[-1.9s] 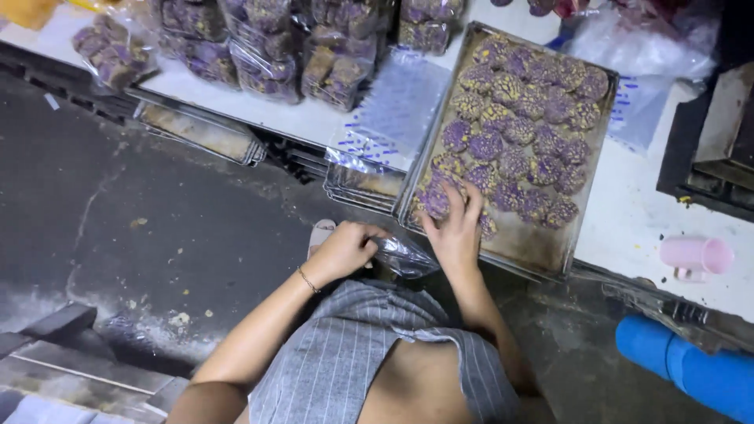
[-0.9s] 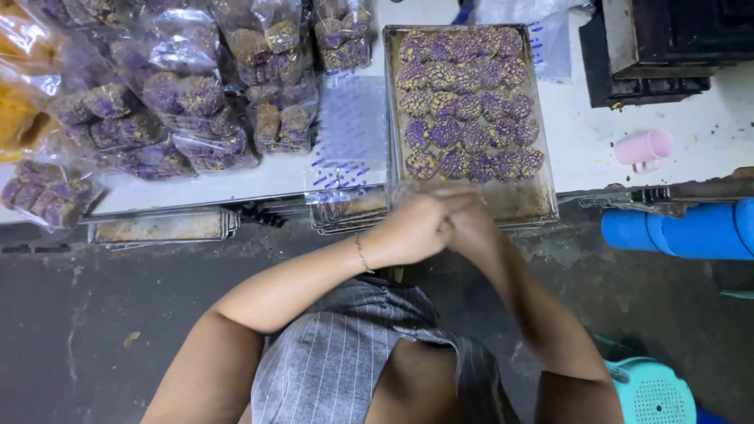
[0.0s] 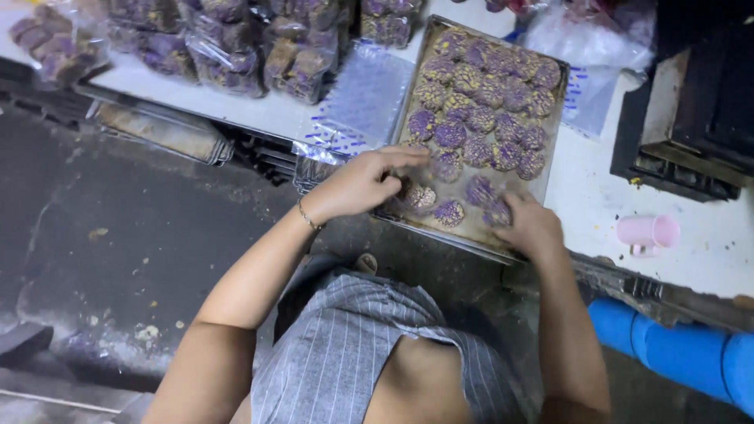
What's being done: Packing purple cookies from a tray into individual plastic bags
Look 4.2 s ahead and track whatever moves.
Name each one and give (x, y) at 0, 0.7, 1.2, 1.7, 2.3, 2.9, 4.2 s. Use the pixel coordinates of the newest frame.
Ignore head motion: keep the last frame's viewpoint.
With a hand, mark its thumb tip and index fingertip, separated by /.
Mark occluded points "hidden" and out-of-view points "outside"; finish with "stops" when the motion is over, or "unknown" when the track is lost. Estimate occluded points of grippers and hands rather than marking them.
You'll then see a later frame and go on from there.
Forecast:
clear plastic cookie bag: (415, 194) (380, 145) outside hidden hidden hidden hidden
clear plastic cookie bag: hidden hidden hidden hidden (352, 126) (359, 250) (395, 201)
left hand: (393, 182)/(426, 161) (353, 109)/(371, 116) outside unknown
right hand: (495, 230)/(502, 199) (400, 142)/(405, 129) (453, 118)/(469, 107) (447, 234)/(454, 224) (363, 122)/(362, 116) (375, 237)/(375, 245) (418, 175)/(426, 198)

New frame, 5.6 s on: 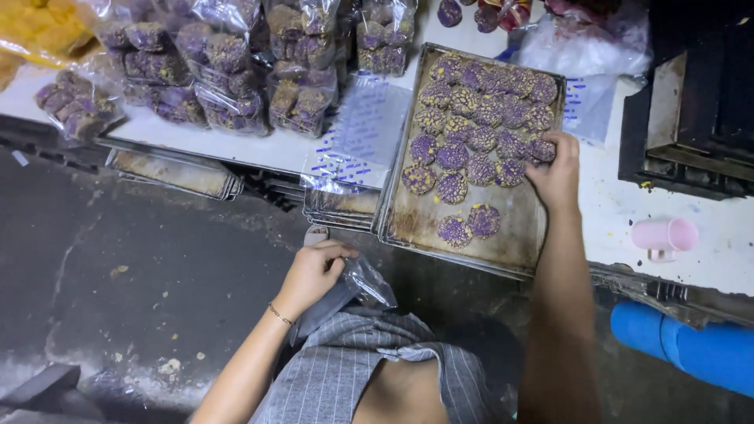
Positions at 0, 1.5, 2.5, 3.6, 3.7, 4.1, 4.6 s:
clear plastic cookie bag: (365, 280) (406, 217) (414, 231) (353, 111) (360, 20) outside hidden
clear plastic cookie bag: hidden hidden (367, 289) (287, 204) (253, 204) (213, 157) (361, 158)
left hand: (342, 258)/(354, 254) (407, 214)/(439, 194) (388, 222)/(415, 198) (291, 134)/(278, 108) (250, 138)/(241, 127) (209, 105)/(205, 100) (358, 125)/(374, 132)
right hand: (529, 165)/(545, 136) (414, 234)/(412, 238) (503, 181)/(472, 170) (381, 83)/(371, 87) outside outside (383, 163)/(389, 151)

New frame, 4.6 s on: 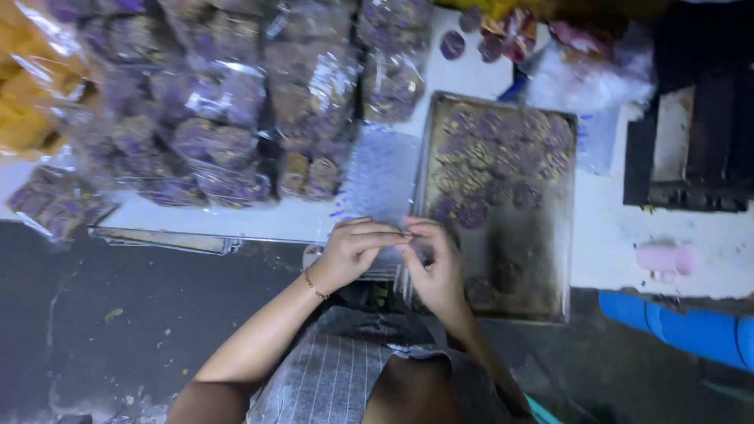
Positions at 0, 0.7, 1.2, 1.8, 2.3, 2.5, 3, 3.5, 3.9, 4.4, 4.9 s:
clear plastic cookie bag: (389, 253) (389, 298) (389, 289) (430, 295) (435, 284) (438, 253) (450, 298) (449, 284) (420, 259) outside (362, 10)
clear plastic cookie bag: hidden hidden hidden hidden hidden hidden hidden hidden hidden (254, 310) (347, 238)
stack of purple cookies: hidden hidden hidden hidden hidden (500, 215) (475, 196) (530, 251) hidden hidden hidden
left hand: (387, 230)/(405, 237) (364, 284)/(370, 278) (367, 291)/(384, 283) (420, 281)/(440, 284) (441, 268)/(466, 252) (469, 304)/(505, 278) (442, 311)/(464, 271) (443, 282)/(462, 242) (395, 245)/(410, 239) (268, 248)/(263, 246) (349, 208)/(350, 200)
right hand: (407, 245)/(413, 233) (439, 230)/(444, 204) (513, 203)/(535, 185) (503, 280)/(543, 263) (446, 280)/(440, 252) (439, 276)/(430, 255) (455, 195)/(470, 171) (494, 233)/(535, 191) (424, 250)/(432, 241) outside (358, 215)/(360, 195)

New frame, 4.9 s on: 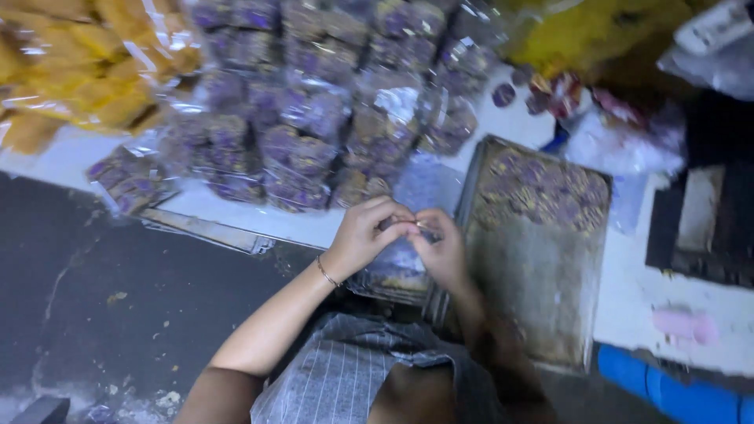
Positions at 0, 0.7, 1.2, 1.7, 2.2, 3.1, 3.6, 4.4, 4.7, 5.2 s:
clear plastic cookie bag: (401, 253) (409, 281) (410, 292) (412, 303) (428, 295) (485, 281) (487, 291) (491, 302) (482, 295) (362, 188)
left hand: (414, 226)/(416, 219) (406, 262)/(401, 266) (388, 305)/(399, 295) (391, 309)/(402, 301) (408, 284)/(429, 284) (514, 309)/(530, 295) (466, 295)/(486, 263) (497, 306)/(516, 266) (488, 301)/(510, 266) (282, 207)/(272, 183)
right hand: (408, 234)/(415, 216) (469, 256)/(456, 243) (564, 230)/(580, 211) (561, 227)/(583, 202) (546, 213)/(574, 192) (490, 305)/(490, 293) (496, 231)/(481, 213) (490, 296)/(483, 279) (465, 281)/(462, 270) (378, 159)/(379, 157)

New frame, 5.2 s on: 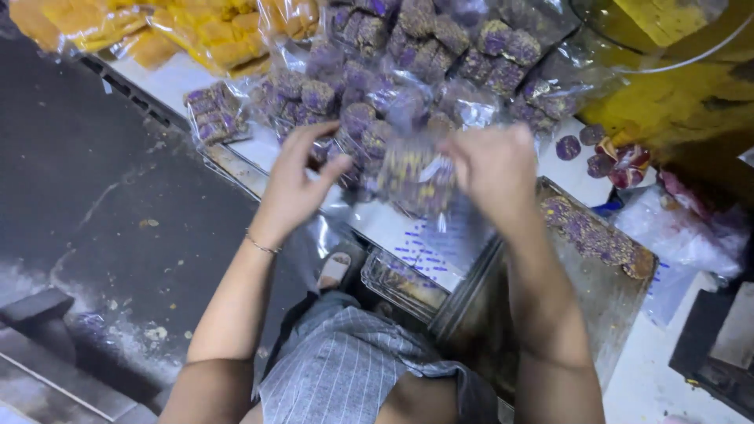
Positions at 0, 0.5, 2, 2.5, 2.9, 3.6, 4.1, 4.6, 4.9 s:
clear plastic cookie bag: (418, 174) (414, 64) stops
clear plastic cookie bag: (324, 230) (385, 188) (421, 301) (430, 296) (442, 291) (492, 306) (492, 321) (514, 354) (516, 353)
purple crumb-topped cookie: hidden hidden hidden hidden (557, 253) (558, 267) (558, 267) (558, 267) (544, 313)
stack of purple cookies: hidden hidden (611, 255) (612, 254) (570, 232) (658, 256) hidden hidden hidden
left hand: (351, 159)/(348, 136) (395, 146)/(377, 167) (406, 299)/(410, 292) (411, 286)/(418, 281) (428, 267)/(444, 276) (489, 288)/(511, 290) (512, 337)/(548, 318) (505, 350)/(538, 325) (493, 347)/(521, 345)
right hand: (444, 151)/(445, 149) (384, 195)/(407, 146) (570, 251)/(602, 243) (604, 259)/(622, 246) (569, 258)/(566, 237) (634, 267)/(684, 246) (484, 321)/(481, 311) (537, 314)/(529, 296) (531, 320)/(543, 306)

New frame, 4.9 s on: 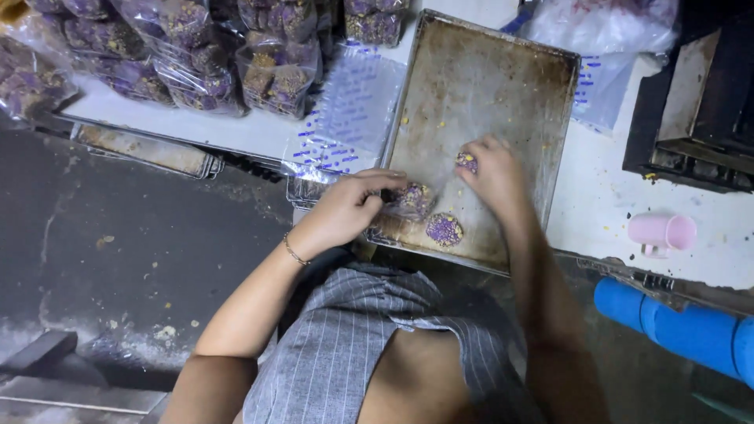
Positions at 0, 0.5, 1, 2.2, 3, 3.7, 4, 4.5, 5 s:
dark stained baking tray: (476, 141) (476, 141) (476, 141) (491, 159) (667, 210) hidden hidden hidden hidden
light metal tray of purple cookies: hidden hidden hidden hidden (473, 155) (473, 155) (473, 155) (471, 152) (541, 191)
clear plastic cookie bag: (410, 200) (406, 194) (394, 176) (252, 112) stops
purple crumb-topped cookie: (444, 228) (438, 229) (458, 153) hidden hidden hidden hidden hidden hidden
purple crumb-topped cookie: (468, 163) (447, 197) (476, 147) hidden hidden hidden hidden hidden hidden
left hand: (374, 201)/(406, 188) (397, 171)/(427, 166) (391, 154)/(426, 144) (239, 102)/(239, 84) (354, 121)/(359, 116) (362, 208)/(373, 207) (359, 196)/(361, 194) (361, 201)/(365, 203) (425, 247)/(438, 249)
right hand: (456, 174)/(464, 155) (432, 207)/(456, 180) (494, 172)/(513, 141) (430, 251)/(418, 287) (644, 344)/(666, 337) outside (550, 204)/(563, 187) (518, 267)/(511, 257) (536, 300)/(552, 288)

